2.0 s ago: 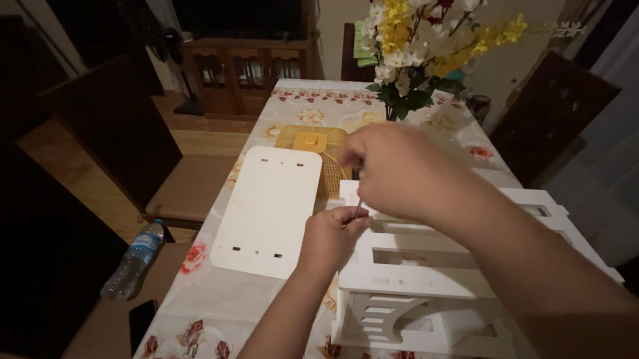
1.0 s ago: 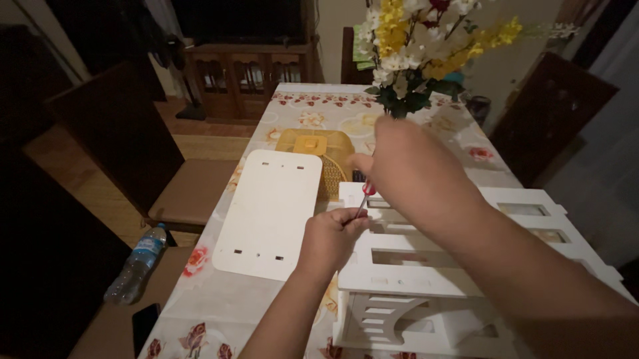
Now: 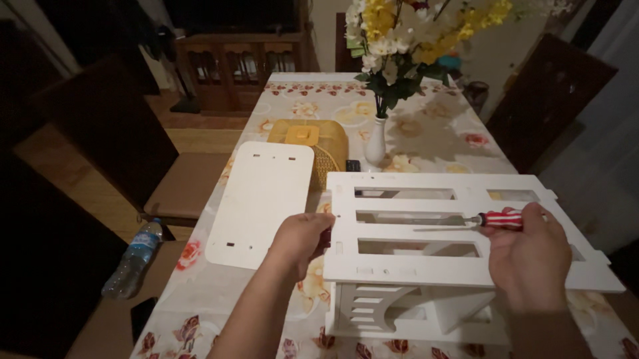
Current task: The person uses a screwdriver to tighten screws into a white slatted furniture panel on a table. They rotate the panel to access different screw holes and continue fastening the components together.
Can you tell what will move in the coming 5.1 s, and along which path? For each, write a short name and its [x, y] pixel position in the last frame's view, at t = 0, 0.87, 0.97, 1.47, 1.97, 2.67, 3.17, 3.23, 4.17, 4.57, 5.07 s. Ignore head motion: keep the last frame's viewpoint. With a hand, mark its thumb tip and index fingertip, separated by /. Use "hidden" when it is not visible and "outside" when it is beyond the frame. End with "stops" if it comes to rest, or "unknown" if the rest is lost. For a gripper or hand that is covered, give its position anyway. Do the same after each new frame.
red and white handled screwdriver: [489, 219] [552, 191] [572, 182] [561, 175] [546, 171] [570, 170] [553, 178] [552, 179] [556, 187] [546, 170] [558, 175]
left hand: [331, 218]/[335, 229] [343, 216]/[326, 223] [350, 213]/[335, 214] [479, 209]/[479, 204] [505, 223]/[502, 214] [516, 220]/[513, 218] [516, 216]/[512, 215] [515, 217]/[511, 215] [515, 223]/[509, 216] [509, 221]/[504, 219] [504, 223]/[500, 218]
right hand: [535, 204]/[518, 196] [604, 179]/[609, 176] [601, 169]/[607, 159] [591, 152]/[608, 128] [568, 153]/[575, 124] [567, 119]/[556, 143] [559, 148]/[568, 163] [561, 152]/[566, 159] [558, 175]/[529, 173] [537, 140]/[553, 129] [564, 146]/[528, 142]

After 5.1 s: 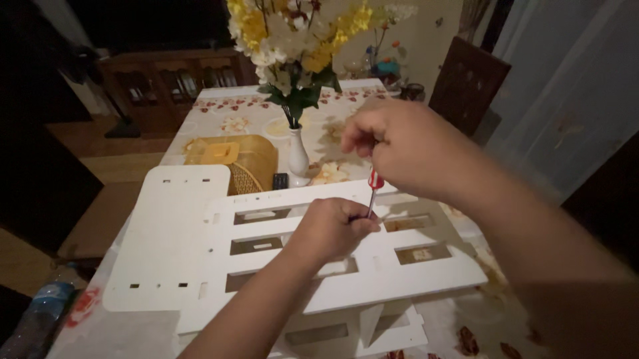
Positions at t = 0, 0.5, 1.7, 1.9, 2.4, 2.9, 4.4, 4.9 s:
red and white handled screwdriver: [376, 179] [375, 182] [378, 169] [375, 170] [380, 169] [381, 164] [378, 168] [375, 165]
right hand: [375, 150]/[347, 148] [387, 166]/[364, 166] [390, 143]/[366, 132] [387, 145]/[352, 144] [388, 151]/[373, 141] [384, 138]/[400, 125] [399, 154]/[381, 145] [370, 131]/[394, 125]

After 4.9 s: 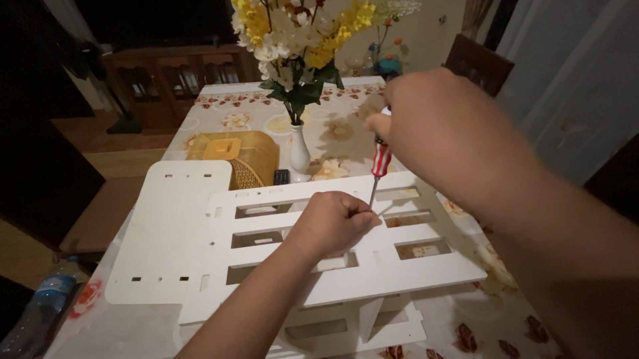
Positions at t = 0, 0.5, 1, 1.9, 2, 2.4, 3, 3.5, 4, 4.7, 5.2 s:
red and white handled screwdriver: [381, 159] [394, 173] [381, 179] [383, 159] [386, 173] [383, 176] [380, 178] [390, 180] [379, 194] [384, 164] [387, 175]
right hand: [377, 125]/[401, 120] [390, 138]/[369, 120] [378, 155]/[366, 157] [357, 156]/[350, 125] [372, 145]/[402, 115] [392, 162]/[364, 158] [385, 165]/[353, 154] [400, 151]/[421, 162] [354, 146]/[358, 99] [380, 148]/[358, 129] [408, 170]/[375, 166]

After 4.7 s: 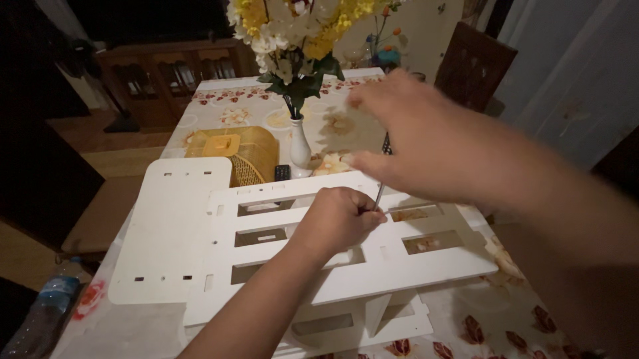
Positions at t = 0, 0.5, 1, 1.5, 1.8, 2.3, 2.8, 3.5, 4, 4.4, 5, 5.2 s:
red and white handled screwdriver: [385, 156] [389, 167] [378, 152] [370, 170] [390, 152] [382, 153] [392, 166] [406, 167] [394, 165] [379, 159] [373, 165] [375, 169]
left hand: [382, 219]/[377, 213] [380, 218]/[377, 212] [380, 215]/[377, 212] [380, 220]/[378, 215] [368, 218]/[375, 210] [377, 218]/[373, 214] stops
right hand: [381, 138]/[357, 119] [411, 161]/[376, 157] [371, 112]/[380, 85] [330, 122]/[339, 117] [355, 137]/[405, 130] [408, 128]/[390, 123] [396, 139]/[395, 129] [410, 146]/[420, 107] [387, 129]/[408, 104] [385, 142]/[340, 122] [382, 158]/[339, 143] [336, 125]/[337, 62]

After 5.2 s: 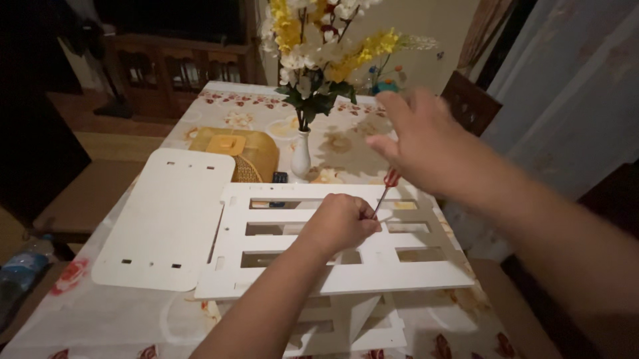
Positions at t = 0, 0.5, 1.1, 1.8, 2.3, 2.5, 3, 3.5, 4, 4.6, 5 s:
red and white handled screwdriver: [391, 178] [392, 182] [392, 177] [400, 177] [408, 187] [403, 183] [410, 180] [392, 183] [408, 187] [390, 175] [388, 172]
right hand: [363, 137]/[373, 85] [406, 180]/[368, 164] [412, 162]/[380, 158] [405, 173]/[378, 160] [401, 155]/[427, 134] [409, 176]/[376, 139] [397, 156]/[406, 143] [424, 176]/[412, 169] [406, 166]/[436, 155] [388, 140]/[411, 151] [391, 154]/[370, 151]

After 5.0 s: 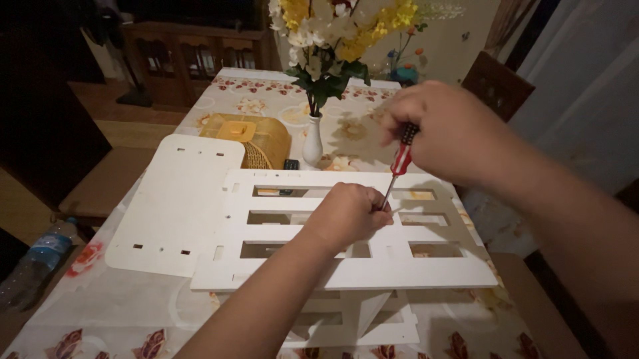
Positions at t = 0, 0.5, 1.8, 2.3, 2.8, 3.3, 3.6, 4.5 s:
right hand: [405, 138]/[381, 134] [404, 142]/[389, 120] [397, 130]/[421, 125] [394, 152]/[379, 124] [405, 146]/[382, 146] [408, 139]/[403, 124] [403, 154]/[376, 142] [394, 141]/[426, 135]

